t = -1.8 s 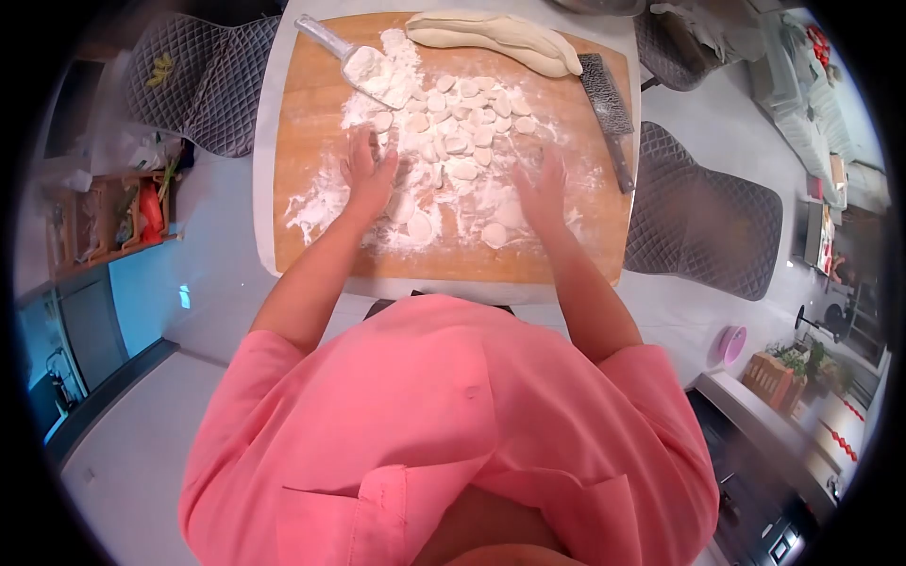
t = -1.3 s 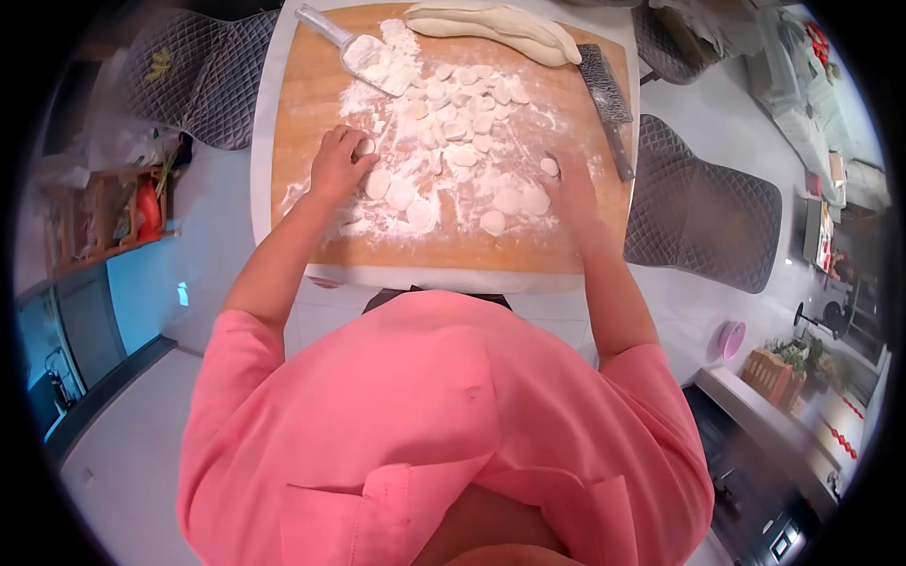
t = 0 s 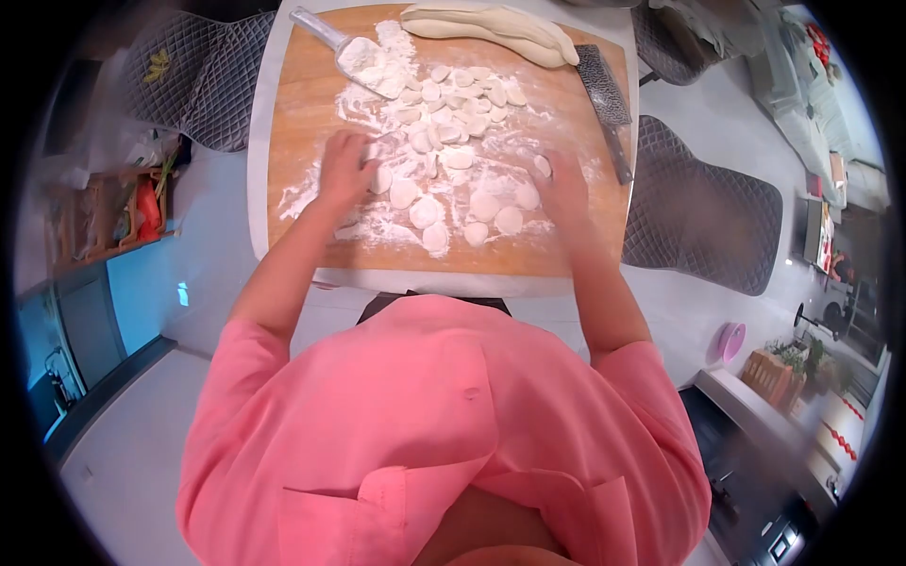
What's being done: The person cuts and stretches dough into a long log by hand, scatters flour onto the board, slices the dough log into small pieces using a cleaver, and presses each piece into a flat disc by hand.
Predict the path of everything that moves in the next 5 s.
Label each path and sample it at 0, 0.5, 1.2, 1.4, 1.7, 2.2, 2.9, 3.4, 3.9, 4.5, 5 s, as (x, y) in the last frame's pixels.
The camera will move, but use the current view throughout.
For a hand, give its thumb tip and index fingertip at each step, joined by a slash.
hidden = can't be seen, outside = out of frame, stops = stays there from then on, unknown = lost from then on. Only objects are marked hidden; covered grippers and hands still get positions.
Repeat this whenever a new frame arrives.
small dough piece: (368, 150) (345, 172) hidden hidden hidden hidden hidden hidden hidden hidden hidden
small dough piece: (541, 167) (557, 173) (539, 180) (534, 183) (527, 186) (527, 186) (527, 186) (527, 186) hidden hidden hidden
small dough piece: hidden hidden hidden (421, 143) (411, 163) (388, 159) (378, 165) (378, 165) hidden hidden hidden
small dough piece: (456, 157) (456, 157) (456, 157) (456, 157) (458, 159) (546, 154) (564, 172) hidden hidden (527, 169) (527, 169)
small dough piece: hidden hidden hidden hidden hidden (407, 156) (327, 168) hidden hidden hidden hidden
small dough piece: hidden hidden hidden hidden hidden hidden hidden hidden (426, 147) (361, 153) (336, 171)
small dough piece: hidden hidden hidden hidden hidden hidden hidden hidden (493, 132) (558, 162) (568, 174)
left hand: (375, 163)/(372, 141) (349, 181)/(341, 161) (378, 144)/(344, 115) (378, 141)/(344, 114) (409, 164)/(392, 143) (395, 164)/(385, 149) (333, 172)/(327, 158) (361, 129)/(332, 106) (429, 158)/(425, 133) (356, 170)/(368, 145) (352, 172)/(333, 154)
right hand: (533, 173)/(546, 151) (555, 179)/(572, 167) (525, 142)/(550, 112) (523, 146)/(553, 113) (456, 163)/(477, 138) (536, 161)/(548, 145) (553, 170)/(569, 155) (528, 141)/(556, 112) (493, 146)/(492, 121) (549, 168)/(560, 149) (550, 172)/(571, 160)

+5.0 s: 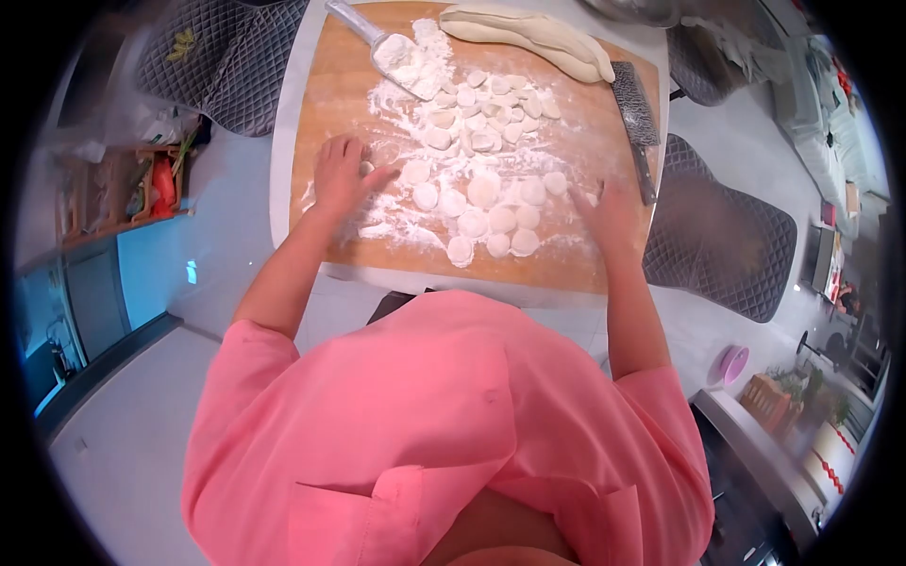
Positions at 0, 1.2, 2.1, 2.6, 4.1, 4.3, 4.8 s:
small dough piece: (437, 139) (388, 143) hidden hidden hidden hidden hidden
small dough piece: hidden hidden hidden hidden (539, 127) (539, 127) (578, 154)
left hand: (381, 171)/(363, 151) (392, 149)/(382, 129) (402, 135)/(364, 116) (447, 127)/(432, 110) (410, 121)/(378, 91) (415, 128)/(380, 102) (410, 148)/(403, 129)
right hand: (578, 188)/(599, 178) (566, 160)/(585, 149) (561, 168)/(589, 140) (574, 151)/(578, 131) (575, 157)/(596, 129) (572, 163)/(592, 135) (570, 158)/(584, 139)

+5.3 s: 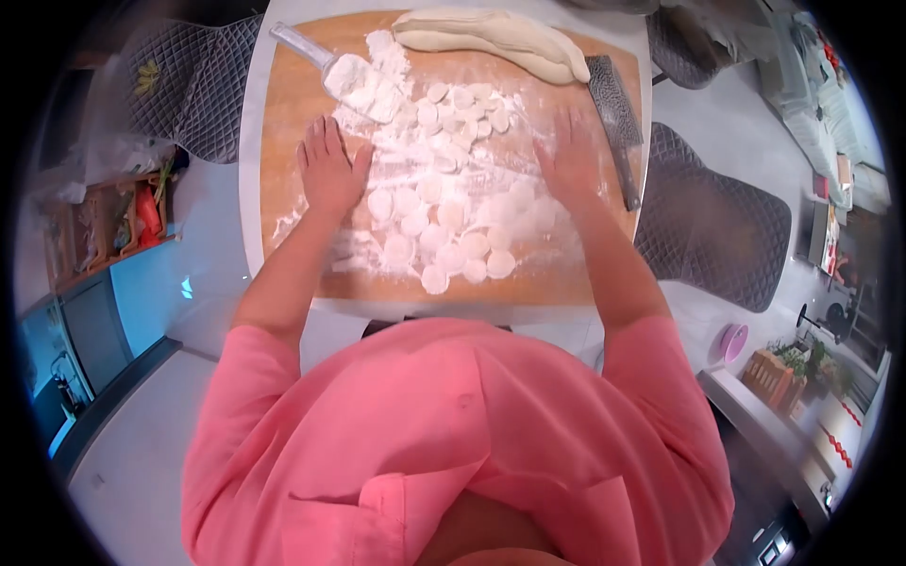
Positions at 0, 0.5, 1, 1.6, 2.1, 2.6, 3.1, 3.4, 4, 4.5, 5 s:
small dough piece: hidden (442, 163) (356, 158) (330, 180) hidden hidden hidden hidden hidden hidden hidden
small dough piece: (500, 122) (496, 121) (551, 147) (571, 164) hidden hidden hidden hidden hidden hidden hidden
small dough piece: hidden hidden hidden hidden hidden (437, 138) (412, 149) (397, 153) hidden hidden hidden
small dough piece: hidden hidden hidden hidden (500, 118) (525, 124) (519, 118) (543, 129) hidden hidden hidden
left hand: (366, 152)/(332, 124) (444, 179)/(433, 144) (361, 168)/(349, 148) (340, 192)/(326, 172) (364, 150)/(328, 123) (445, 147)/(429, 134) (409, 167)/(404, 142) (399, 165)/(388, 143) (476, 185)/(470, 176) (349, 237)/(342, 212) (333, 240)/(335, 216)
right hand: (539, 142)/(562, 111) (490, 140)/(499, 109) (543, 161)/(557, 142) (557, 164)/(572, 150) (530, 143)/(545, 107) (514, 131)/(532, 123) (514, 128)/(533, 111) (541, 147)/(555, 136) (469, 203)/(475, 178) (563, 250)/(579, 235) (568, 250)/(587, 235)

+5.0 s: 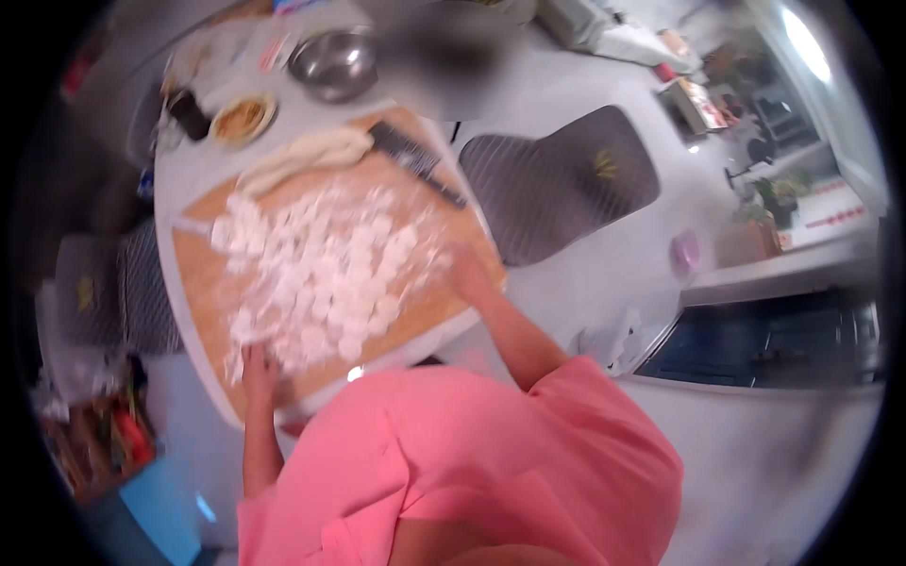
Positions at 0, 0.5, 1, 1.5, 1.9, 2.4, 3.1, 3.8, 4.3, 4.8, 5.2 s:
small dough piece: hidden hidden hidden hidden hidden hidden hidden hidden hidden (324, 221) (353, 204)
left hand: (270, 362)/(263, 343) (268, 321)/(234, 313) (262, 314)/(234, 312) (276, 275)/(259, 256) (279, 263)/(267, 247) (337, 279)/(335, 283) (294, 296)/(287, 287) (257, 288)/(244, 279) (272, 257)/(227, 247) (293, 268)/(258, 264) (287, 268)/(279, 257)
right hand: (438, 269)/(445, 249) (407, 252)/(423, 218) (401, 243)/(410, 225) (339, 241)/(333, 224) (322, 251)/(316, 241) (328, 225)/(311, 227) (330, 259)/(327, 241) (355, 222)/(359, 199) (318, 225)/(310, 187) (326, 233)/(322, 207) (350, 217)/(347, 201)

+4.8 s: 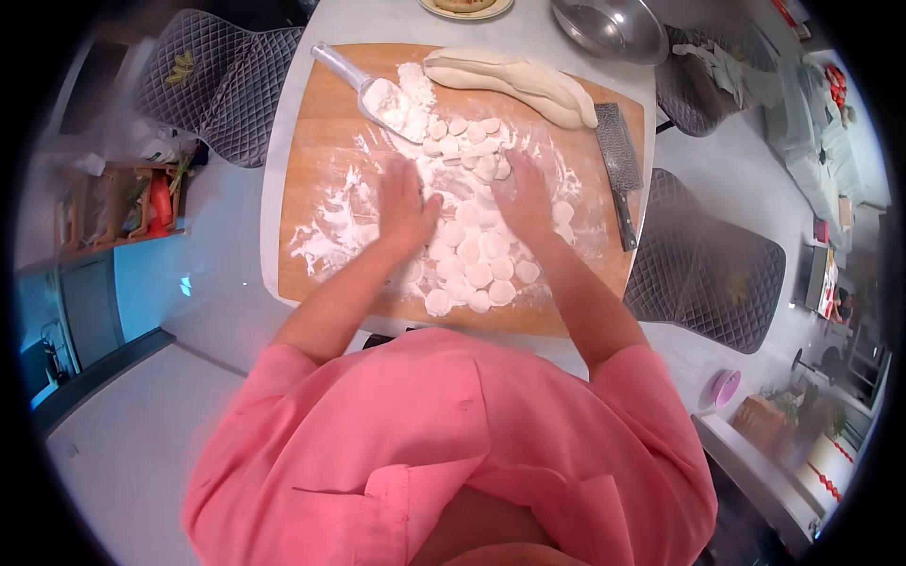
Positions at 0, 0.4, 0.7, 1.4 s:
small dough piece: (501, 168) (541, 173) (540, 176) hidden
left hand: (434, 188)/(398, 157) (428, 182)/(426, 166) (415, 182)/(410, 166) (405, 157)/(357, 125)
right hand: (495, 181)/(508, 152) (528, 182)/(537, 165) (529, 184)/(542, 165) (504, 159)/(516, 125)

